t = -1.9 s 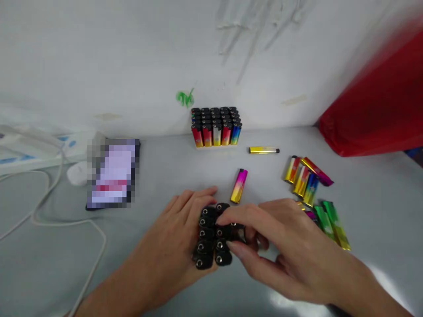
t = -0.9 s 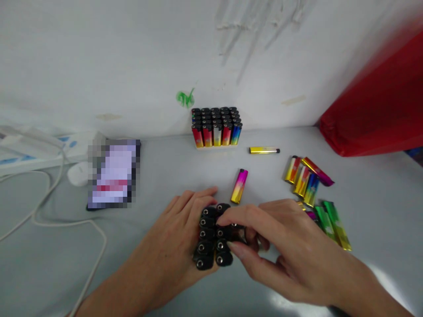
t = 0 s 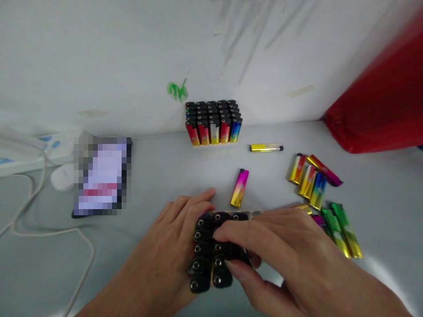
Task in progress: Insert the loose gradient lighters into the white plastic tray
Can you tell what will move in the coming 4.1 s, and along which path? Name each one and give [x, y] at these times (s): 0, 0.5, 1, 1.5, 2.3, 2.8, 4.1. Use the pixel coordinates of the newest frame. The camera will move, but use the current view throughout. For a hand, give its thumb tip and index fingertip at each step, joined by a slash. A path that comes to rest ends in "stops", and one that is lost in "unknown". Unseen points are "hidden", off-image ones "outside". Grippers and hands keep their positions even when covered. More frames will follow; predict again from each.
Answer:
white plastic lighter tray: [221, 258] [222, 250] [224, 249] [231, 248] [231, 249] stops
magenta and gold gradient lighter: [239, 188] [239, 188] [239, 188] [239, 188] [231, 192] [230, 196] [296, 188]
left hand: [214, 251]/[223, 219] [222, 256]/[230, 220] [216, 260]/[222, 206] [216, 271]/[225, 213] [214, 268]/[227, 213] [211, 271]/[228, 215] [210, 267]/[245, 234]
right hand: [236, 254]/[219, 246] [238, 261]/[222, 239] [243, 262]/[223, 246] [264, 189]/[245, 173] [245, 197]/[244, 193] [242, 197]/[240, 196] [285, 160]/[280, 181]

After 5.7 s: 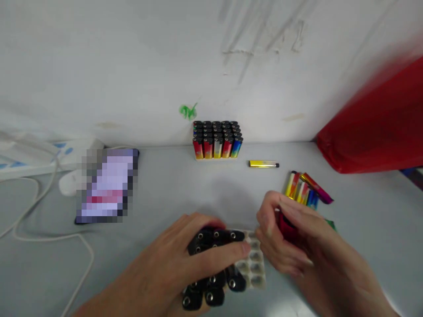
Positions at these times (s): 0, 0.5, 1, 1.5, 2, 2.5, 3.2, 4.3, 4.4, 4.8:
white plastic lighter tray: [231, 266] [231, 267] [231, 265] [231, 264] [226, 243] [225, 241] [226, 241] [222, 240] [222, 240] [226, 238]
magenta and gold gradient lighter: [288, 228] [283, 208] [284, 215] [275, 212] [262, 224] [267, 218] [257, 227] [230, 236] stops
left hand: [200, 277]/[251, 252] [201, 275]/[249, 254] [204, 274]/[246, 249] [207, 276]/[247, 249] [208, 259]/[237, 225] [209, 255]/[234, 221] [213, 258]/[217, 203] stops
right hand: [278, 199]/[273, 240] [292, 180]/[264, 212] [288, 190]/[293, 242] [288, 187]/[279, 236] [270, 197]/[248, 220] [269, 196]/[267, 241] [253, 222]/[232, 234] [231, 249]/[223, 247] [232, 246]/[229, 249] [246, 223]/[233, 215]

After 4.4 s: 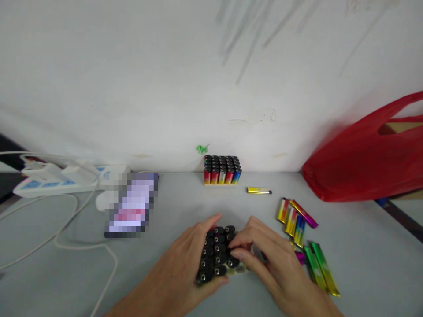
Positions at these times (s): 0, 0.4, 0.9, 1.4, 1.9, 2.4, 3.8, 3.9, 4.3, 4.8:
silver and gold gradient lighter: [259, 190] [259, 190] [259, 190] [250, 201] [241, 200] [245, 221] [252, 231] [248, 228] [247, 223] [247, 225]
right hand: [235, 251]/[233, 254] [245, 235]/[235, 228] [256, 204]/[247, 191] [253, 204]/[247, 207] [248, 194]/[243, 205] [244, 212]/[236, 223] [253, 208]/[247, 243] [251, 211]/[240, 235] [247, 208]/[242, 231] [248, 209]/[241, 233]

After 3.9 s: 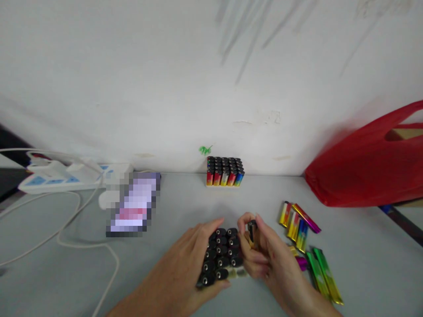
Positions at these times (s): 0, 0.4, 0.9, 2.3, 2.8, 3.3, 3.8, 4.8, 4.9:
silver and gold gradient lighter: [252, 232] [250, 227] [250, 229] [250, 243] [245, 232] stops
right hand: [255, 215]/[242, 238] [251, 212]/[245, 235] [251, 212]/[244, 237] [248, 221]/[237, 233] [244, 223]/[238, 232] [239, 228]/[233, 235] [262, 208]/[257, 209] [278, 208]/[286, 207] [280, 208]/[286, 208]

